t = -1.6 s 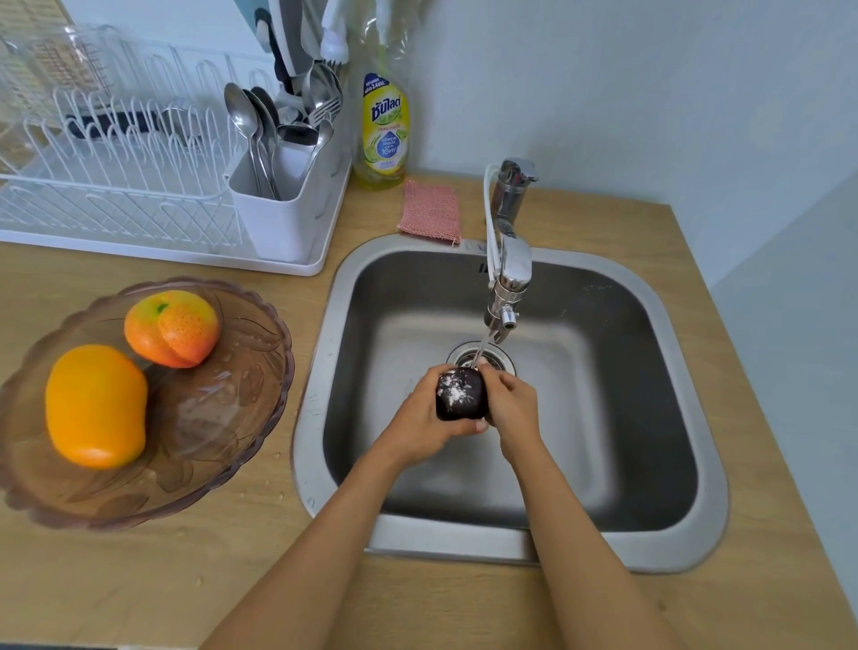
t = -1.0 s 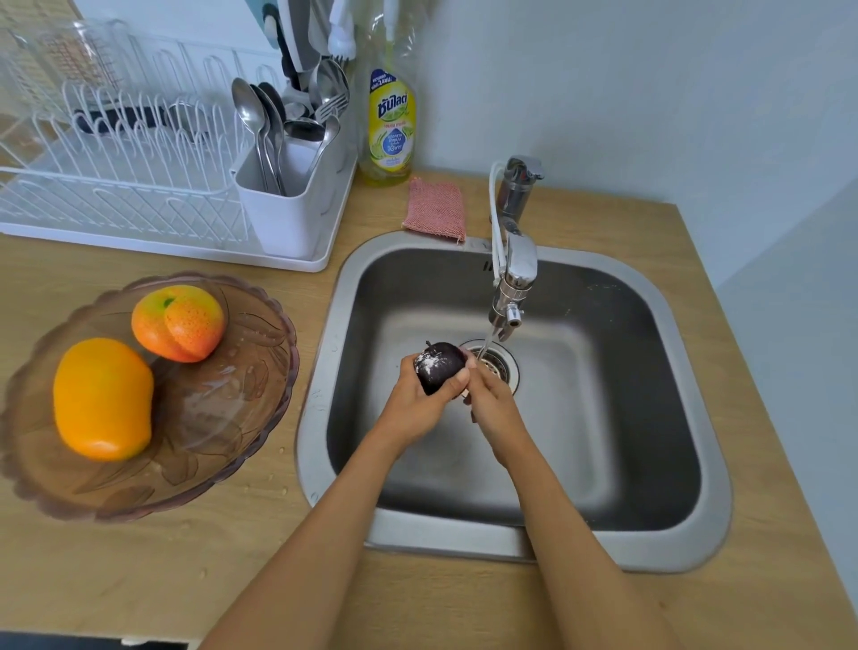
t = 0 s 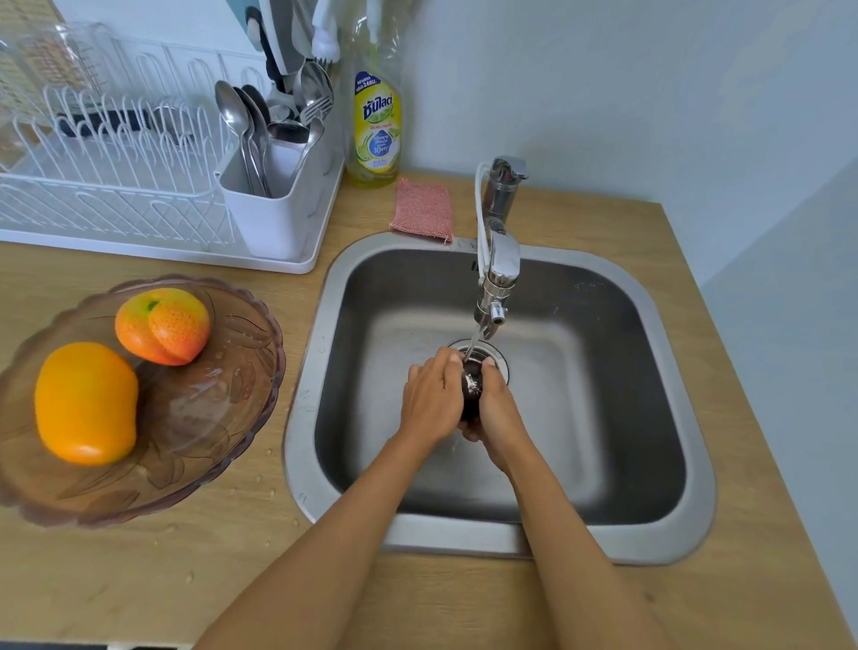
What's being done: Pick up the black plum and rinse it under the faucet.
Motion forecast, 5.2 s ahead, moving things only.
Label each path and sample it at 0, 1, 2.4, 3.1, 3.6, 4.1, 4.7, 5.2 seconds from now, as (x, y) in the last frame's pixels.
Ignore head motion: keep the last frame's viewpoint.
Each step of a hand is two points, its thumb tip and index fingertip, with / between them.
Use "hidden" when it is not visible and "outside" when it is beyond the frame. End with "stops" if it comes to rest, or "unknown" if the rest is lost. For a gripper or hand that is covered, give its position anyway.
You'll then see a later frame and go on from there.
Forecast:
left hand: (446, 357)/(461, 365) (439, 354)/(447, 377) (429, 358)/(444, 374) (455, 362)/(455, 375) (457, 367)/(468, 349) (441, 359)/(461, 393) (469, 371)/(461, 360) (451, 360)/(451, 348)
right hand: (485, 362)/(455, 380) (464, 369)/(455, 378) (468, 372)/(460, 360) (478, 360)/(471, 360) (490, 357)/(456, 376) (474, 369)/(463, 365) (493, 368)/(471, 373) (471, 366)/(461, 365)

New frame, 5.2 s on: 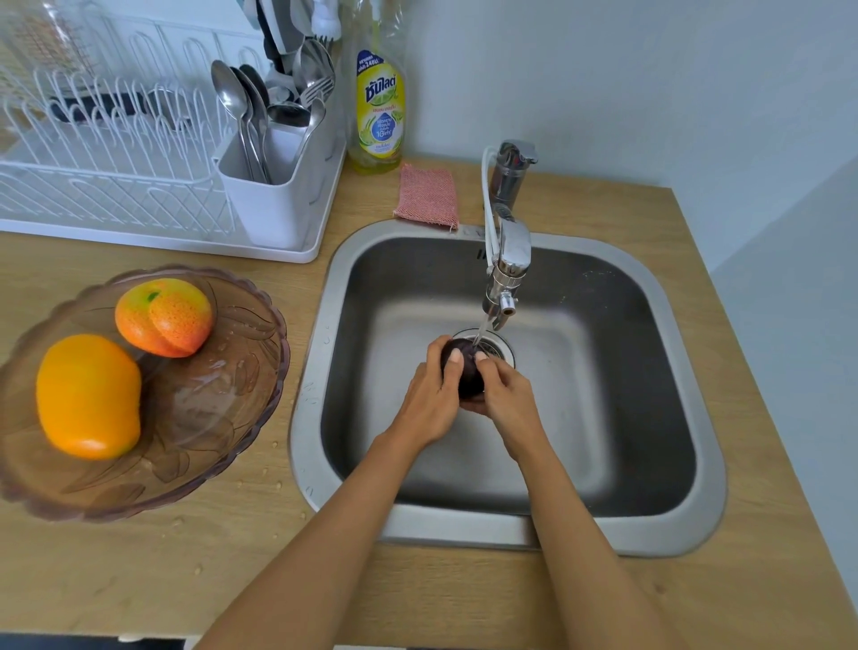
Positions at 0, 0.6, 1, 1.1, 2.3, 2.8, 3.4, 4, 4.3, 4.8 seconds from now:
black plum: (466, 369) (464, 368) (461, 374) (464, 374) (464, 379) (468, 380) (459, 382) (471, 388) (472, 376) (470, 375)
left hand: (458, 351)/(457, 338) (462, 356)/(456, 338) (449, 349)/(455, 357) (446, 344)/(451, 364) (446, 345)/(464, 377) (468, 356)/(467, 369) (440, 349)/(450, 371) (474, 361)/(470, 375) (468, 349)/(467, 366) (463, 344)/(463, 361)
right hand: (478, 357)/(467, 355) (475, 353)/(466, 351) (473, 356)/(468, 353) (463, 367)/(468, 352) (478, 365)/(470, 350) (485, 356)/(468, 364) (467, 364)/(458, 354) (498, 357)/(476, 374) (507, 349)/(495, 349) (556, 181)/(532, 202)

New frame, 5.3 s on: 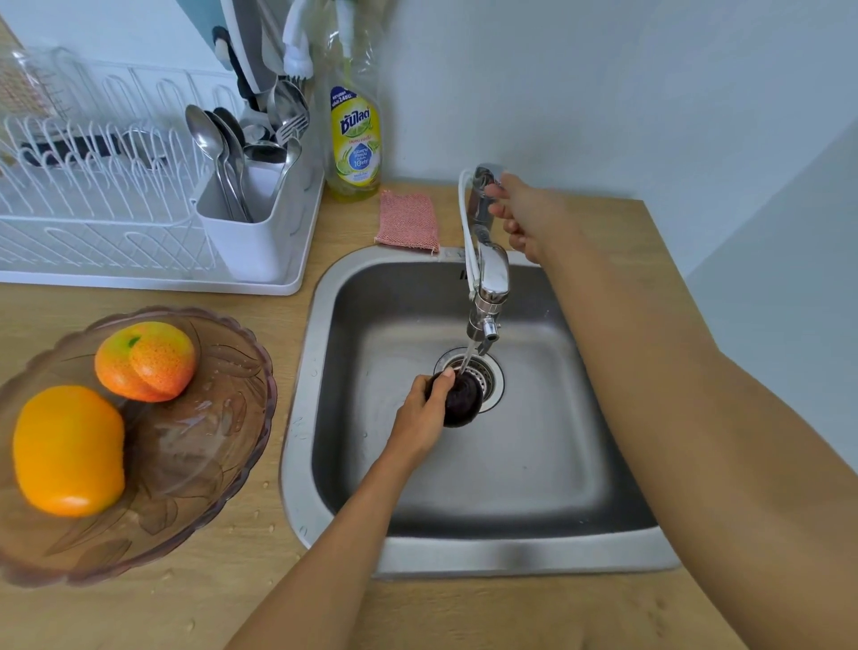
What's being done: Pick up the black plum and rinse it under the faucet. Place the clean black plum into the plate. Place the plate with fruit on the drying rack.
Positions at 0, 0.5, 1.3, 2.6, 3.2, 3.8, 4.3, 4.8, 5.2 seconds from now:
black plum: (459, 398) (458, 398) (458, 392) (454, 412) (315, 374) (179, 413) (180, 418) (192, 426) (192, 426)
left hand: (447, 371)/(450, 385) (447, 369)/(450, 384) (441, 367)/(448, 373) (436, 391)/(430, 392) (290, 363)/(285, 343) (135, 439)/(126, 417) (155, 441)/(121, 408) (100, 421)/(85, 390) outside
right hand: (503, 177)/(485, 197) (500, 191)/(486, 197) (480, 364)/(460, 369) (474, 403)/(467, 388) (338, 376)/(337, 341) (189, 406)/(189, 365) (197, 407)/(201, 359) (219, 377)/(207, 354) (257, 370)/(265, 354)

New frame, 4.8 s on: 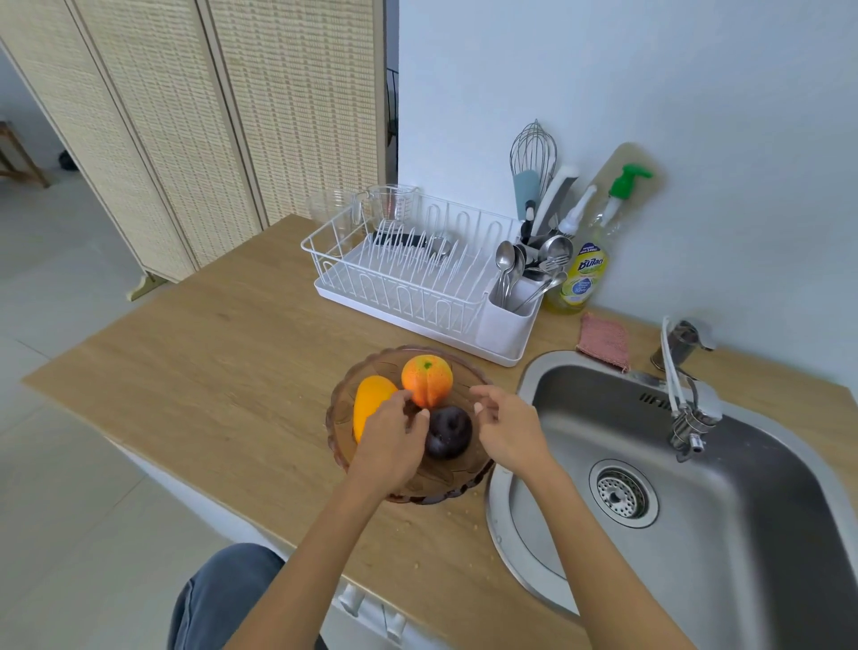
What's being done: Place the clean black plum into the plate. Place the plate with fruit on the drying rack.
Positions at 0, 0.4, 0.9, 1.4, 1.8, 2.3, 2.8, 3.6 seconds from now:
black plum: (448, 432) (448, 432) (440, 432) (415, 382) (416, 305) (428, 253) (436, 251) (437, 251)
brown scalloped glass plate: (414, 423) (414, 423) (412, 427) (380, 374) (384, 296) (404, 236) (417, 237) (420, 236)
yellow-orange mango: (374, 409) (374, 409) (374, 419) (339, 364) (344, 291) (371, 231) (389, 233) (391, 232)
orange-red peach: (428, 379) (428, 379) (422, 381) (391, 328) (394, 260) (418, 213) (431, 218) (432, 216)
left hand: (422, 405)/(409, 384) (358, 381)/(351, 365) (330, 398)/(336, 408) (292, 342)/(309, 350) (304, 267)/(315, 270) (339, 222)/(344, 213) (358, 224)/(364, 221) (373, 220)/(365, 225)
right hand: (479, 405)/(469, 387) (494, 410)/(497, 402) (495, 415)/(490, 419) (475, 362)/(469, 370) (477, 292)/(471, 298) (477, 249)/(473, 253) (473, 255)/(466, 263) (470, 266)/(476, 262)

